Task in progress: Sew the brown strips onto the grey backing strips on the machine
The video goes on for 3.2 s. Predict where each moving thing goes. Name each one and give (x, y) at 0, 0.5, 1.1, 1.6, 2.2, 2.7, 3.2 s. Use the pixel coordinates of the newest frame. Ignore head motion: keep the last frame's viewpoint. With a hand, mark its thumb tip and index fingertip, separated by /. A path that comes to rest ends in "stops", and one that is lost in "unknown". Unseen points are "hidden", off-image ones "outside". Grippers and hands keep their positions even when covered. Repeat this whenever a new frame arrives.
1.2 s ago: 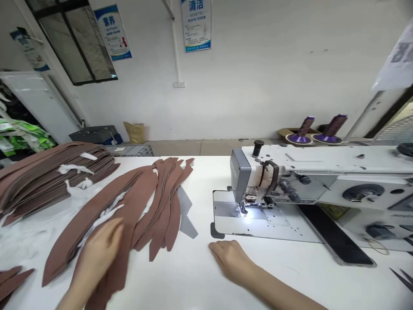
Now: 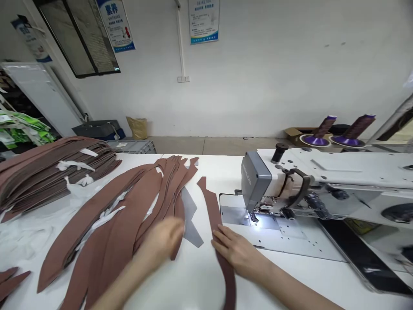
narrow curved brown strip: (220, 237) (237, 249) (247, 284) (254, 275) (262, 282) (264, 282) (264, 285)
curved brown strip with grey backing: hidden (147, 191) (223, 254) (213, 268) (222, 275) stops
left hand: (178, 236)/(181, 234) (141, 201)/(144, 191) (231, 258)/(233, 256) (236, 244)/(241, 225) (246, 241)/(247, 223) (249, 241)/(252, 222) (250, 241)/(252, 222)
right hand: (223, 252)/(212, 243) (250, 271)/(230, 259) (244, 284)/(241, 275) (255, 292)/(250, 279) (260, 267)/(255, 254) stops

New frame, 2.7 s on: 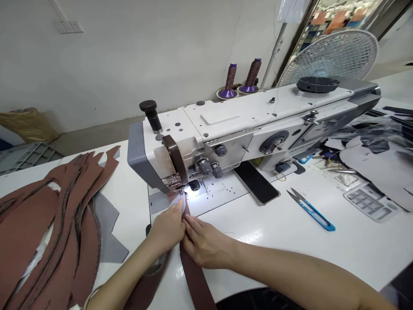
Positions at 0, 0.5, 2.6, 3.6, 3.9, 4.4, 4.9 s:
narrow curved brown strip: (188, 258) (190, 260) (190, 268) (190, 267) (192, 284) stops
curved brown strip with grey backing: (150, 280) (148, 283) (152, 297) (159, 283) (157, 305) (158, 304) (154, 301)
left hand: (177, 222)/(182, 199) (178, 221)/(182, 199) (187, 231)/(186, 213) (180, 218)/(184, 201) (179, 243)/(186, 220) (180, 242)/(189, 219) (179, 239)/(184, 215)
right hand: (189, 242)/(183, 231) (189, 242)/(183, 232) (191, 245)/(184, 237) (187, 240)/(182, 230) (188, 253)/(183, 240) (188, 253)/(183, 242) (189, 252)/(186, 245)

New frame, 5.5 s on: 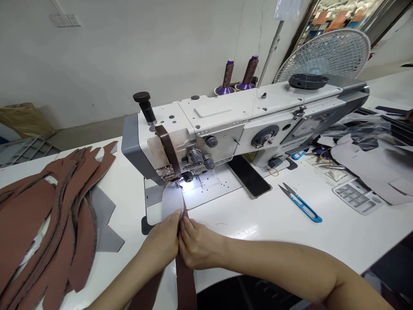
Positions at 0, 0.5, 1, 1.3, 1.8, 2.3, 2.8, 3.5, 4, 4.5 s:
narrow curved brown strip: (185, 269) (185, 269) (185, 269) (185, 270) (185, 269) (181, 259) (180, 260) (178, 255) (178, 249) (175, 247)
curved brown strip with grey backing: (150, 288) (151, 289) (150, 286) (150, 286) (151, 285) (154, 266) (157, 264) (159, 260) (160, 254) (168, 197)
left hand: (174, 230)/(181, 212) (175, 229)/(182, 210) (174, 230)/(181, 209) (175, 229)/(183, 209) (176, 228)/(183, 208) (174, 216)/(183, 198) (174, 216)/(180, 198) (173, 213)/(180, 199) stops
right hand: (182, 241)/(178, 234) (182, 241)/(178, 232) (182, 241)/(179, 234) (182, 242)/(179, 234) (182, 240)/(178, 231) (181, 233)/(176, 222) (181, 240)/(176, 229) (179, 233)/(175, 222) (180, 227)/(175, 216) (179, 234)/(175, 222)

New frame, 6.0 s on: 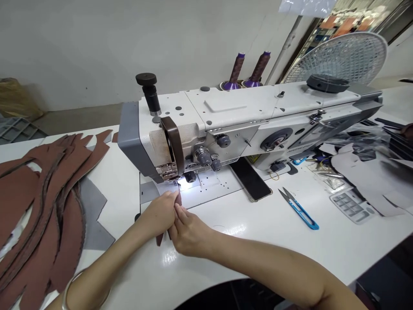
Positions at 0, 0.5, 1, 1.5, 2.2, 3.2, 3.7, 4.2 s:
narrow curved brown strip: (177, 202) (178, 198) (178, 193) (180, 201) hidden hidden hidden hidden
curved brown strip with grey backing: (163, 189) (158, 187) (155, 188) (155, 187) (151, 187) stops
left hand: (172, 205)/(177, 209) (173, 198)/(177, 205) (174, 200)/(178, 201) (175, 203)/(177, 208) (173, 195)/(179, 190) stops
right hand: (174, 225)/(169, 217) (175, 219)/(170, 210) (178, 216)/(171, 207) (182, 221)/(175, 214) (181, 208)/(175, 203) (182, 211)/(177, 205) (182, 210)/(176, 202) (183, 208)/(176, 198)

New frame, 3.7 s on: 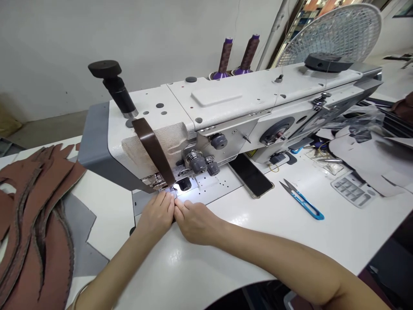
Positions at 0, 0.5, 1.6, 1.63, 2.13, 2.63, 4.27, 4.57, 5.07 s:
narrow curved brown strip: hidden hidden hidden hidden hidden hidden (135, 215) (146, 286) (158, 268)
curved brown strip with grey backing: (143, 198) (141, 199) (139, 194) (139, 194) (100, 149) (104, 152) (124, 221) (127, 282) (141, 260)
left hand: (173, 204)/(176, 201) (170, 202)/(175, 198) (162, 197)/(169, 195) (162, 197)/(168, 195) (158, 196)/(163, 197) (160, 198)/(168, 198) (131, 191)/(139, 192) (143, 189)/(148, 184) (78, 232)/(90, 211)
right hand: (181, 218)/(174, 209) (181, 215)/(173, 204) (187, 213)/(176, 204) (187, 214)/(176, 204) (187, 214)/(176, 204) (189, 214)/(178, 206) (175, 228)/(172, 222) (142, 263)/(129, 254) (155, 243)/(154, 243)

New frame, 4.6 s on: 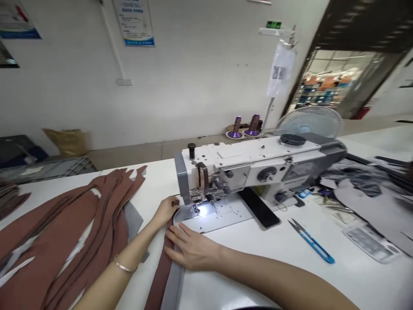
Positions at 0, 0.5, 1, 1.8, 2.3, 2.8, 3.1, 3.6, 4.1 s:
narrow curved brown strip: (174, 280) (182, 271) (183, 272) outside outside (191, 306) (190, 306) (190, 307) (204, 289)
curved brown strip with grey backing: (161, 271) (170, 261) (171, 261) (156, 305) (173, 306) (177, 297) (177, 297) (178, 297) (191, 281)
wide brown strip with grey backing: (35, 220) (35, 220) outside (107, 282) (122, 270) (120, 266) (119, 267) (121, 266) (139, 253)
left hand: (177, 205)/(180, 202) (139, 223)/(145, 212) outside (85, 270)/(101, 264) (177, 263)/(190, 247) (179, 241)/(186, 230) (179, 239)/(185, 230) (180, 237)/(185, 227) (191, 222)/(194, 218)
right hand: (176, 254)/(168, 245) (182, 247)/(180, 249) (182, 247)/(173, 243) (178, 259)/(176, 265) (184, 261)/(182, 266) (186, 260)/(183, 255) (188, 259)/(185, 253) (188, 258)/(186, 251) (198, 239)/(194, 234)

